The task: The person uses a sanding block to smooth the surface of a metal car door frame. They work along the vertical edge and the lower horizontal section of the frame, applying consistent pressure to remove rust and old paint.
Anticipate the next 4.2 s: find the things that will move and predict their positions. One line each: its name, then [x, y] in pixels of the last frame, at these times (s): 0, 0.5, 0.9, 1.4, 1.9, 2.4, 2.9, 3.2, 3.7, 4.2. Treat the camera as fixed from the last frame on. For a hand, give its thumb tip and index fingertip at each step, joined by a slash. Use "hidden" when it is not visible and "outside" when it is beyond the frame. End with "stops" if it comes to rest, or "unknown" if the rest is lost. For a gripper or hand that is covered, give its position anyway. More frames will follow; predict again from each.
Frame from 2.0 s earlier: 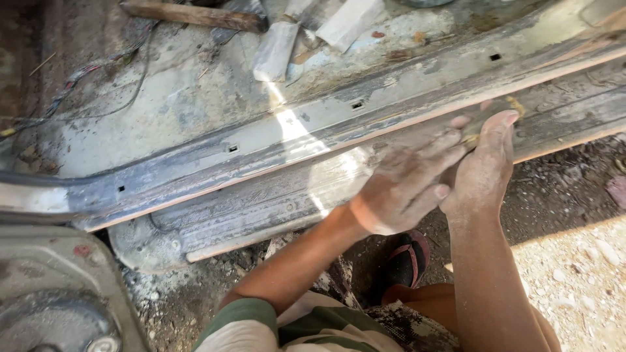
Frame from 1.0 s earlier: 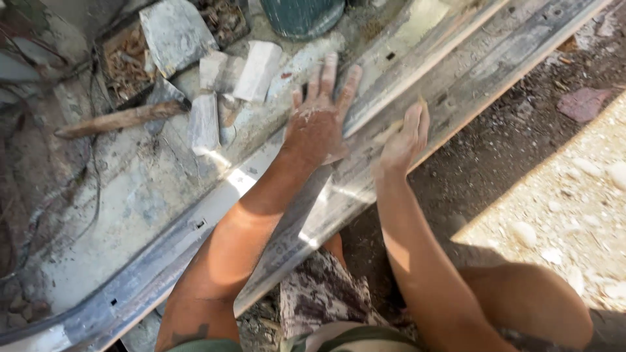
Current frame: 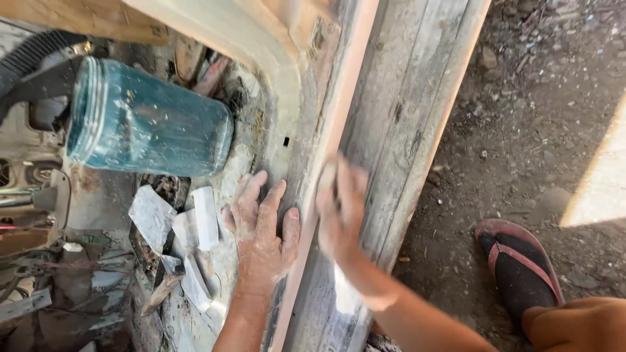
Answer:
sandpaper-wrapped sanding block: [330, 183] [320, 201] [323, 200] [323, 200] [329, 170] [342, 137] [342, 127] [337, 155] [342, 137] [343, 125]
right hand: [319, 183]/[334, 150] [313, 198]/[324, 165] [317, 196]/[331, 168] [314, 200]/[332, 173] [320, 170]/[333, 143] [331, 145]/[348, 119] [333, 143]/[353, 118] [329, 159]/[344, 135] [335, 145]/[352, 123] [336, 141]/[354, 116]

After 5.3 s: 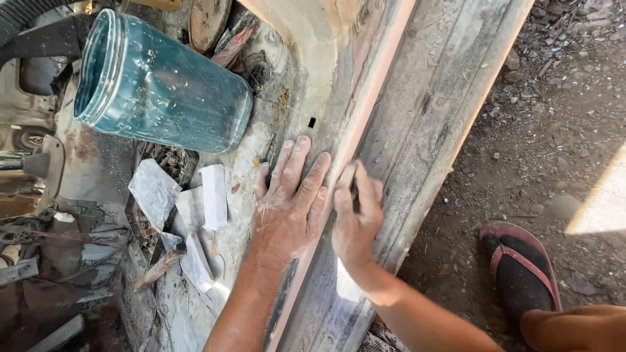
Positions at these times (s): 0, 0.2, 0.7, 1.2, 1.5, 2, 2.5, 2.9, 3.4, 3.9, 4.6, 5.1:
sandpaper-wrapped sanding block: [347, 182] [382, 106] [371, 137] [358, 162] [374, 118] [372, 123] [363, 158] [367, 145] [351, 174] [355, 154] [357, 159] [350, 172]
left hand: [322, 187]/[328, 154] [325, 186]/[332, 154] [326, 186]/[332, 156] [325, 185]/[332, 158] [326, 186]/[333, 159] [324, 184]/[331, 159] [325, 182]/[332, 156] [325, 182]/[332, 156] [324, 180]/[331, 154] [330, 179]/[333, 152] stops
right hand: [342, 180]/[362, 155] [370, 121]/[388, 100] [359, 149]/[381, 122] [347, 168]/[365, 138] [360, 135]/[370, 104] [360, 137]/[373, 107] [354, 157]/[369, 130] [357, 153]/[366, 127] [345, 177]/[355, 150] [347, 159]/[363, 129] [351, 157]/[362, 130] [345, 171]/[355, 148]

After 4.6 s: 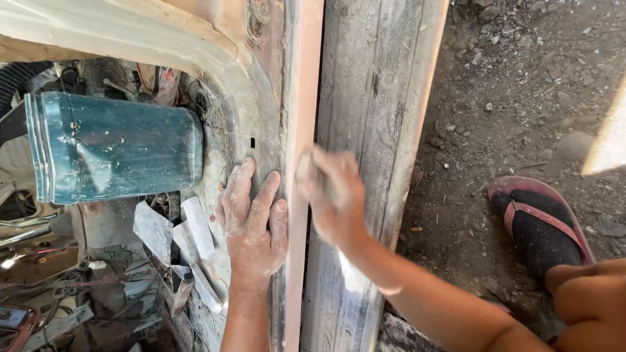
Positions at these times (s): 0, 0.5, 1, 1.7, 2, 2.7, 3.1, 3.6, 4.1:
sandpaper-wrapped sanding block: [309, 172] [312, 182] [315, 171] [320, 147] [319, 137] [313, 163] [310, 161] [308, 127] [304, 127]
right hand: [301, 172]/[307, 140] [305, 183]/[312, 156] [310, 173]/[318, 147] [314, 150]/[317, 128] [320, 146]/[323, 124] [302, 172]/[312, 141] [299, 171]/[308, 142] [302, 146]/[311, 114] [303, 146]/[311, 110]

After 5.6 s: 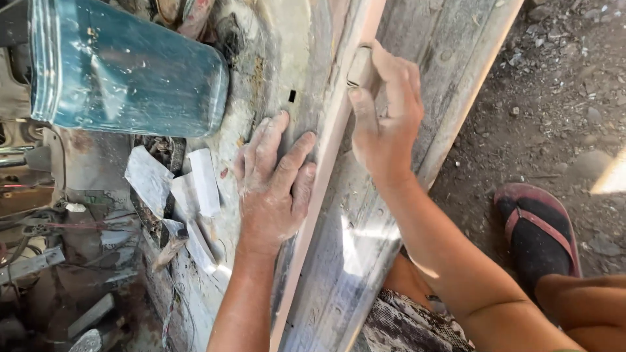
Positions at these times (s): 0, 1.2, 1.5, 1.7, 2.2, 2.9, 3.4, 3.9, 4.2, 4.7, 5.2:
sandpaper-wrapped sanding block: [363, 71] [363, 70] [345, 133] [353, 101] [341, 146] [348, 102] [349, 130] [334, 178] [336, 177] [327, 190] [312, 235]
right hand: [355, 95]/[367, 56] [354, 95]/[365, 58] [339, 139]/[348, 108] [342, 116]/[355, 81] [335, 148]/[347, 116] [343, 119]/[354, 87] [339, 140]/[346, 110] [328, 187]/[336, 162] [323, 191]/[330, 166] [324, 195]/[331, 172] [313, 242]/[317, 219]

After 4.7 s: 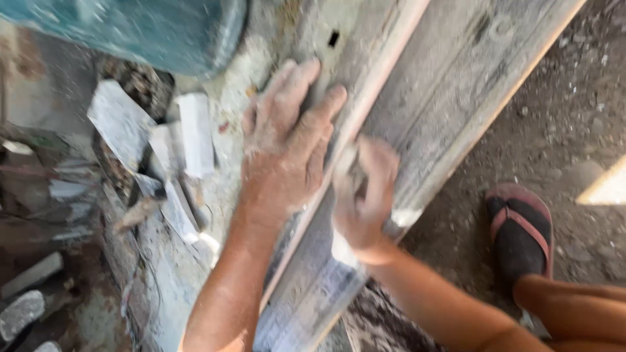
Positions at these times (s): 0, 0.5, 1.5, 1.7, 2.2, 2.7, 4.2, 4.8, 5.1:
sandpaper-wrapped sanding block: [348, 164] [320, 214] [334, 196] [341, 189] [324, 206] [323, 213] [354, 151] [320, 220] [350, 160]
right hand: [341, 170]/[360, 143] [318, 222]/[329, 197] [329, 200]/[343, 174] [336, 196]/[353, 166] [326, 210]/[336, 187] [322, 215]/[335, 191] [343, 168]/[364, 141] [323, 217]/[333, 194] [342, 177]/[360, 148]

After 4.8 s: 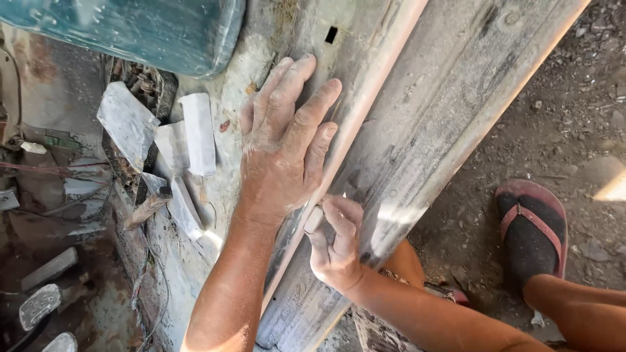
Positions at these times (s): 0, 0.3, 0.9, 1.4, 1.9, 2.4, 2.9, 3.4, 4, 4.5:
sandpaper-wrapped sanding block: [316, 221] [345, 161] [331, 197] [340, 179] [357, 151] [341, 188] [328, 204] [331, 201] [349, 168] [330, 205]
right hand: [320, 218]/[329, 195] [337, 178]/[355, 149] [326, 206]/[339, 177] [329, 189]/[347, 159] [341, 170]/[359, 140] [331, 193]/[345, 165] [327, 209]/[342, 182] [333, 206]/[342, 181] [345, 178]/[362, 153] [327, 206]/[342, 183]

